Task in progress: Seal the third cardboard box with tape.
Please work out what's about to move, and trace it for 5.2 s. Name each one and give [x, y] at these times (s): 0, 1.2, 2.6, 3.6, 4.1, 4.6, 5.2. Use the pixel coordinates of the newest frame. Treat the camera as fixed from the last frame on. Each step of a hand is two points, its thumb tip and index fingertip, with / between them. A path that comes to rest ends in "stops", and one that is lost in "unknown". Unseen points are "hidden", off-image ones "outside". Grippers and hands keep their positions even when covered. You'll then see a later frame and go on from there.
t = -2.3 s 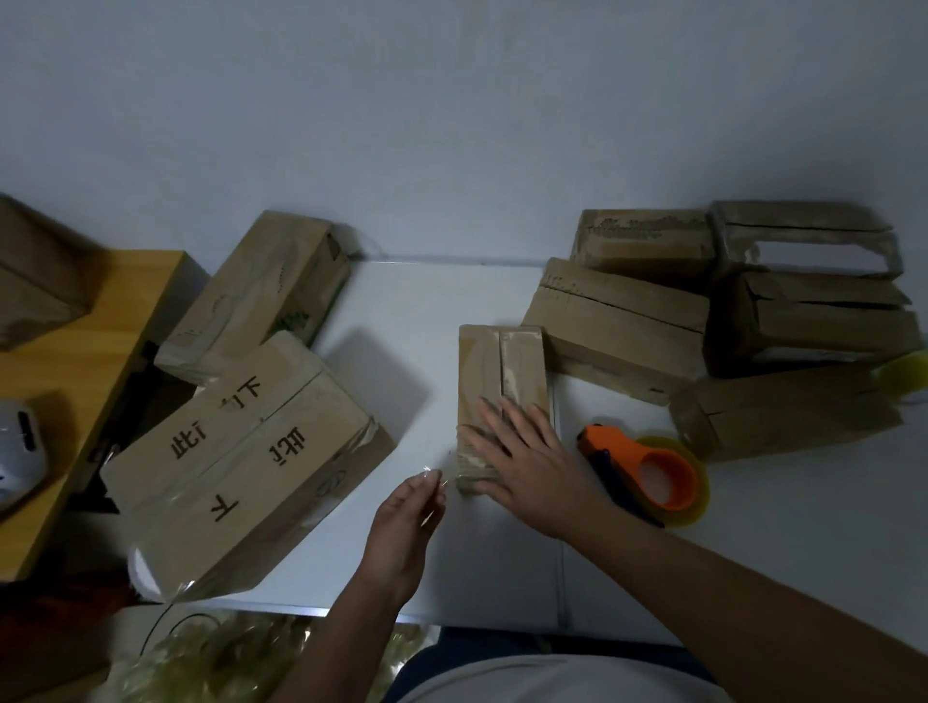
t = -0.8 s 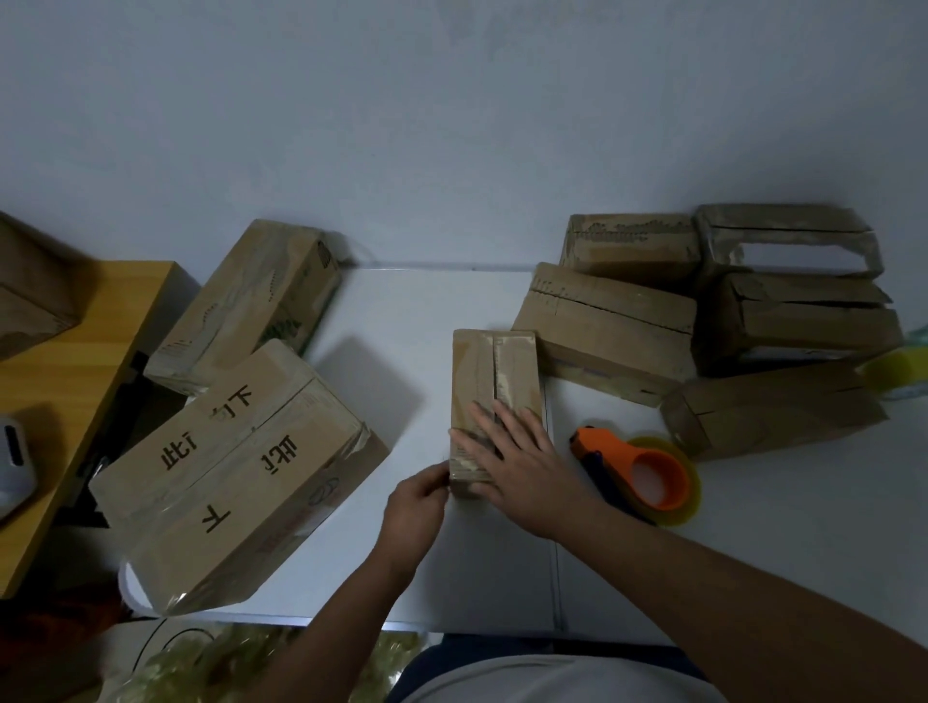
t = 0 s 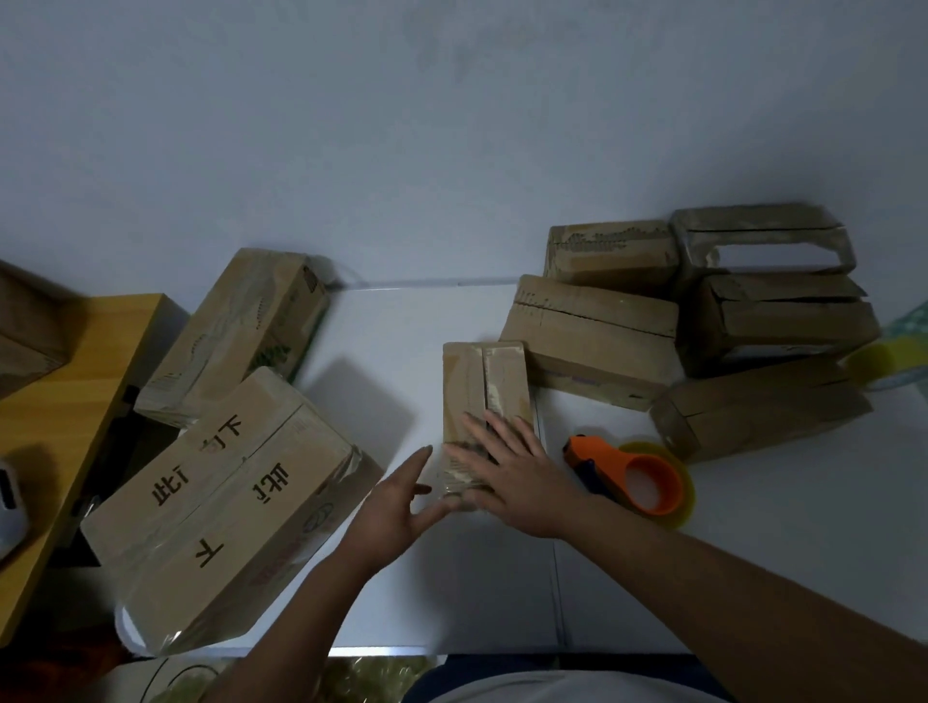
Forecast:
small cardboard box with torn tape marks: [487, 417] [483, 459] [517, 423] stops
orange and blue tape dispenser: [629, 478] [629, 478] [633, 477] [644, 457] [631, 456] [681, 499] [676, 500]
left hand: [459, 501]/[437, 441] [466, 508]/[457, 434] [518, 505]/[530, 432] [550, 400]/[563, 415] [533, 423]/[551, 430] [410, 461]/[418, 460] [423, 482]/[427, 484]
right hand: [464, 485]/[449, 435] [520, 410]/[521, 383] [606, 499]/[617, 480] [626, 443]/[639, 444] [604, 420]/[626, 444] [636, 472]/[675, 485] [632, 471]/[674, 484]

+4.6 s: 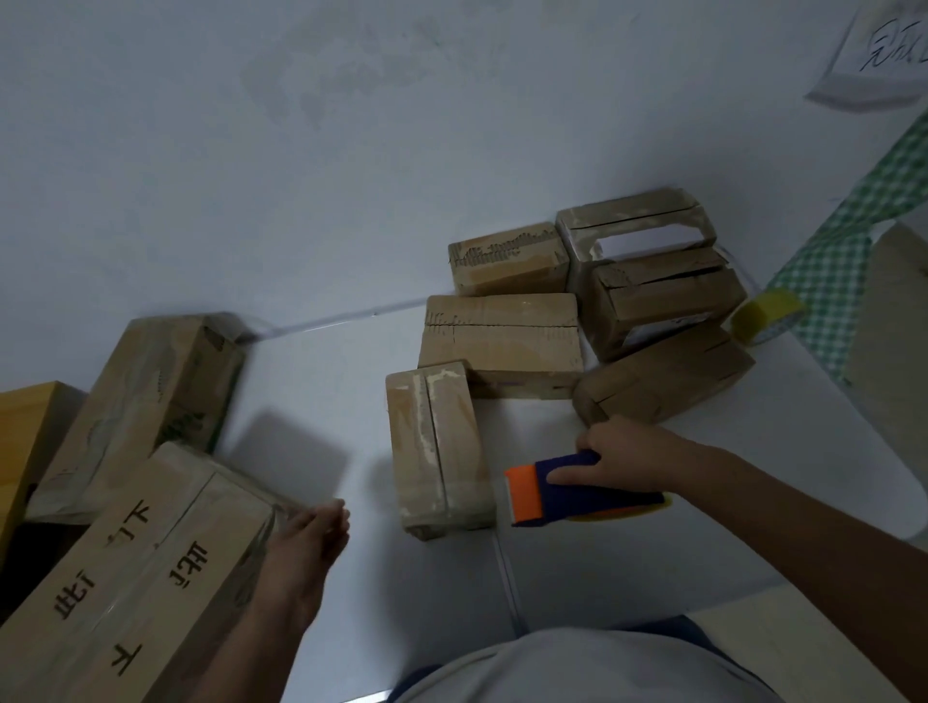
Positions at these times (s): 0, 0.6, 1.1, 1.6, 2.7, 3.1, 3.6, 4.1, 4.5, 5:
orange and blue tape dispenser: [583, 490] [584, 489] [567, 502] [547, 513] [561, 518] [578, 514] [566, 507] [577, 470] [567, 477] [567, 477]
left hand: [336, 508]/[344, 504] [354, 525]/[359, 527] [402, 508]/[360, 509] [376, 496]/[344, 500] [460, 491]/[479, 450] [462, 491]/[475, 455] [478, 492]/[482, 487] [477, 492]/[481, 487] [479, 493]/[480, 479] [466, 501]/[464, 454]
right hand: [545, 472]/[589, 474] [545, 470]/[590, 471] [529, 481]/[577, 485] [513, 492]/[558, 499] [540, 501]/[575, 502] [549, 497]/[593, 495] [538, 487]/[580, 481] [568, 470]/[587, 465] [493, 478]/[481, 492] [503, 488]/[503, 500]

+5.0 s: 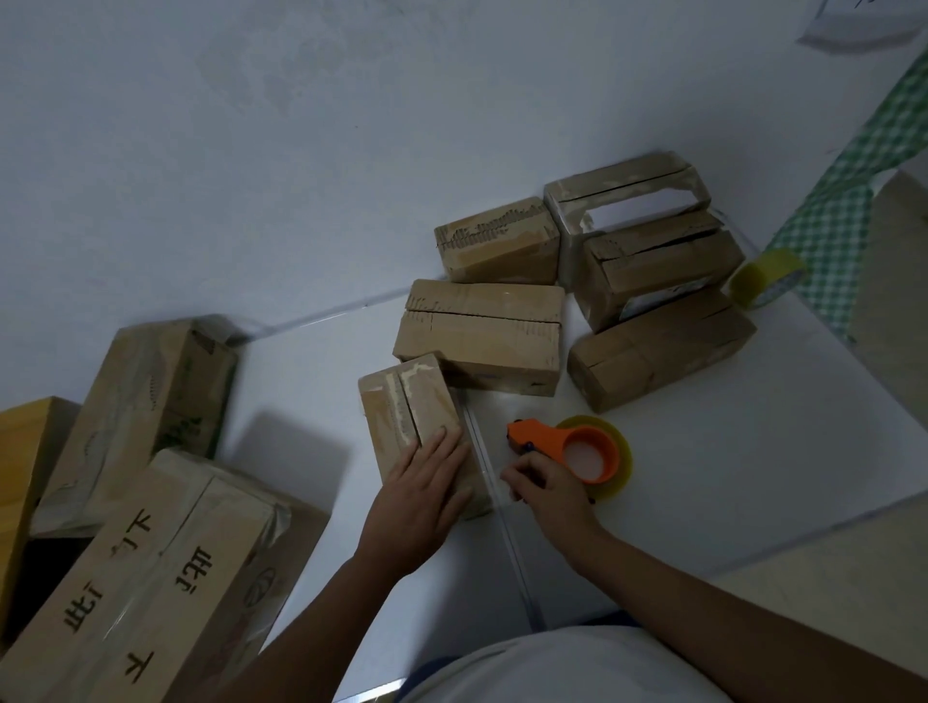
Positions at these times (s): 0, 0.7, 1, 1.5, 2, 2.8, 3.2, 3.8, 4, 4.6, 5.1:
left hand: [468, 487]/[464, 440] [480, 524]/[464, 443] [472, 525]/[463, 445] [469, 523]/[461, 445] [472, 522]/[461, 444] [475, 519]/[465, 443] [332, 516]/[346, 512] [342, 509]/[384, 495] [335, 488]/[388, 513] [371, 538]/[372, 536] [362, 531]/[352, 506]
right hand: [505, 471]/[506, 483] [508, 467]/[505, 479] [491, 461]/[490, 473] [479, 476]/[481, 445] [497, 496]/[475, 474] [475, 495]/[482, 471] [420, 514]/[408, 465] [417, 521]/[404, 464] stops

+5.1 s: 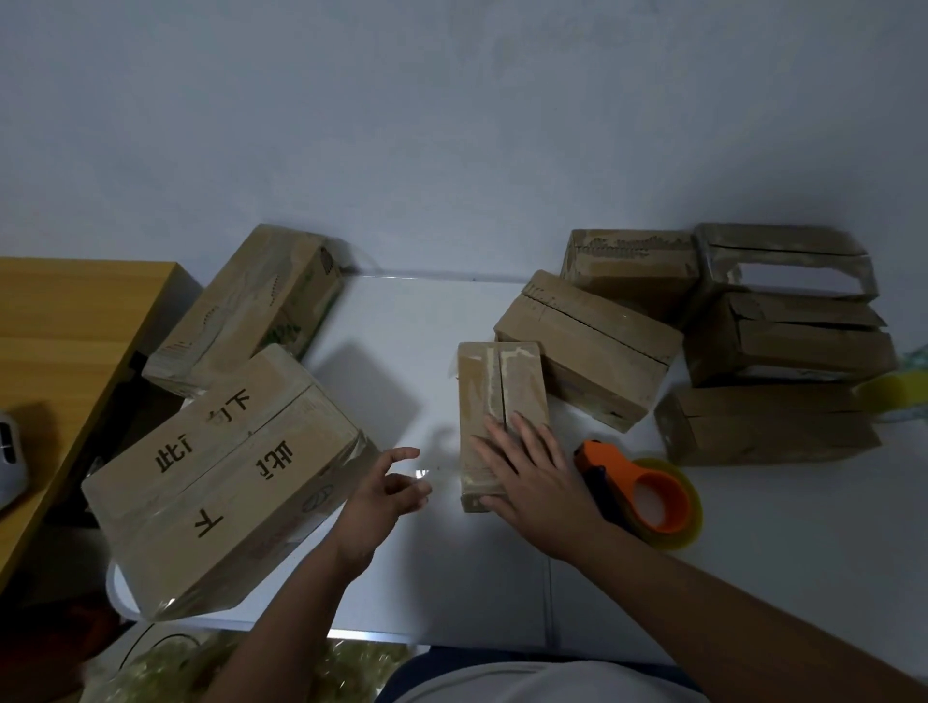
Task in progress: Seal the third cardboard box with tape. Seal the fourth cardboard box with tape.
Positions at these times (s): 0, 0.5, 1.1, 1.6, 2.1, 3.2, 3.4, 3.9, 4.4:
small cardboard box with torn tape marks: [503, 423] [503, 421] [505, 420] [506, 420] [501, 424] [466, 395] [432, 374] [390, 315] [385, 309]
left hand: [427, 486]/[424, 459] [448, 466]/[445, 447] [434, 473]/[448, 465] [477, 490]/[476, 446] [473, 361]/[466, 352] [502, 422]/[497, 361] [470, 389]/[462, 335] [454, 332]/[448, 297] [543, 326]/[534, 288]
right hand: [480, 497]/[480, 436] [481, 491]/[479, 430] [482, 491]/[480, 431] [481, 490]/[479, 432] [489, 493]/[478, 437] [596, 436]/[613, 377] [599, 435]/[614, 376] [581, 420]/[603, 370] [640, 389]/[667, 375]

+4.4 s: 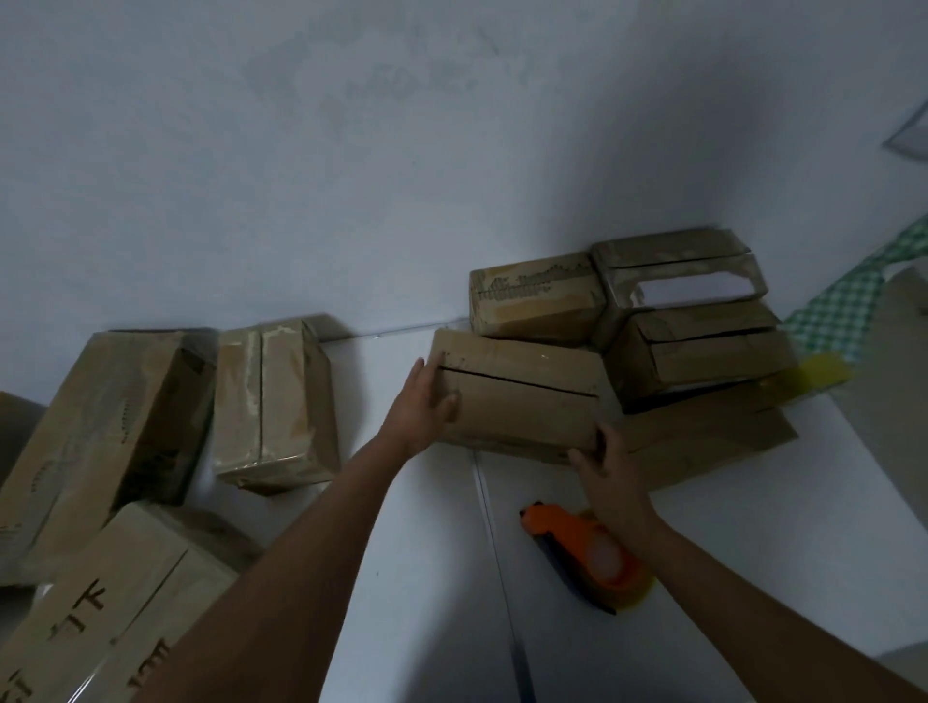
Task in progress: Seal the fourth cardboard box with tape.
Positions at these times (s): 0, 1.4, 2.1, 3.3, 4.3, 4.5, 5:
plain brown cardboard box: [522, 396] [480, 476] [543, 556] stops
orange and blue tape dispenser: [587, 555] [658, 540] [591, 567] [598, 553] [578, 546] stops
left hand: [456, 395]/[439, 351] [485, 516]/[467, 439] [518, 566]/[525, 516] [464, 499]/[476, 500] [428, 504]/[435, 509] [432, 506]/[425, 499] [452, 493]/[446, 489]
right hand: [570, 447]/[594, 419] [682, 545]/[690, 572] [578, 526]/[610, 547] [578, 518]/[608, 529] [542, 506]/[596, 521] [540, 505]/[594, 520] [532, 505]/[590, 521]

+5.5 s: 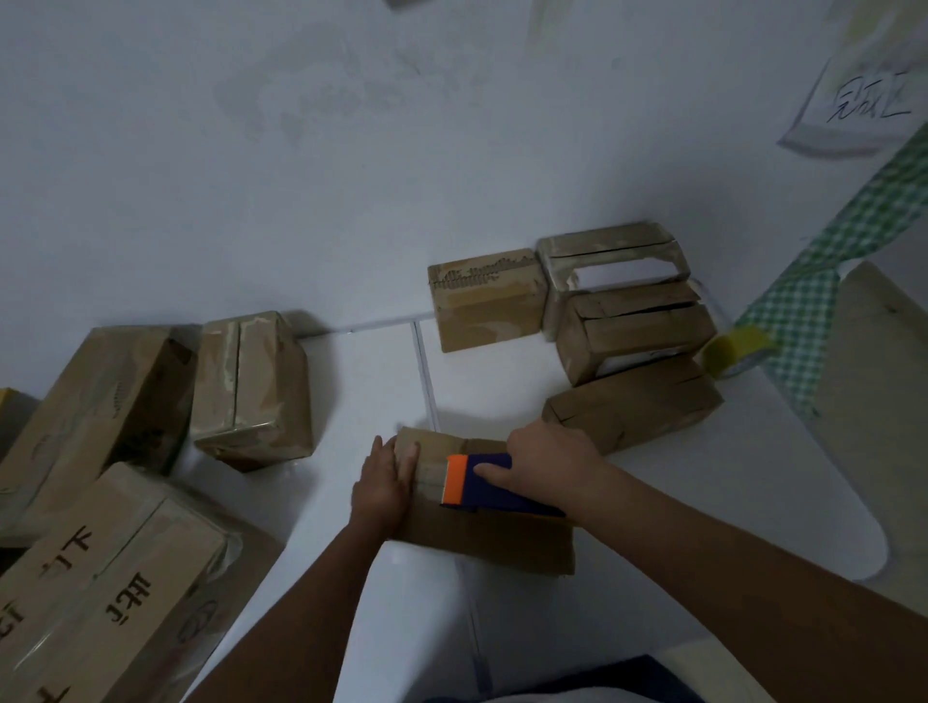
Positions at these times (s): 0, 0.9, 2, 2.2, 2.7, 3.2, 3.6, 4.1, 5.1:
plain brown cardboard box: [483, 500] [481, 502] [460, 490] [437, 482] [433, 479] [442, 476] [438, 477] [447, 447] [451, 433]
orange and blue tape dispenser: [509, 487] [607, 512] [598, 540] [578, 534] [618, 548] [599, 547] [618, 540] [613, 514] [608, 513]
left hand: [412, 448]/[394, 433] [517, 501]/[480, 452] [497, 478]/[468, 435] [512, 517]/[498, 459] [506, 536]/[493, 455] [522, 502]/[492, 457] [516, 511]/[495, 459] [471, 538]/[458, 457] [430, 535]/[447, 460]
right hand: [477, 462]/[526, 470] [579, 485]/[625, 499] [576, 517]/[618, 534] [562, 510]/[600, 527] [606, 524]/[637, 543] [574, 521]/[599, 528] [586, 506]/[615, 521] [584, 526]/[587, 492] [574, 535]/[603, 517]

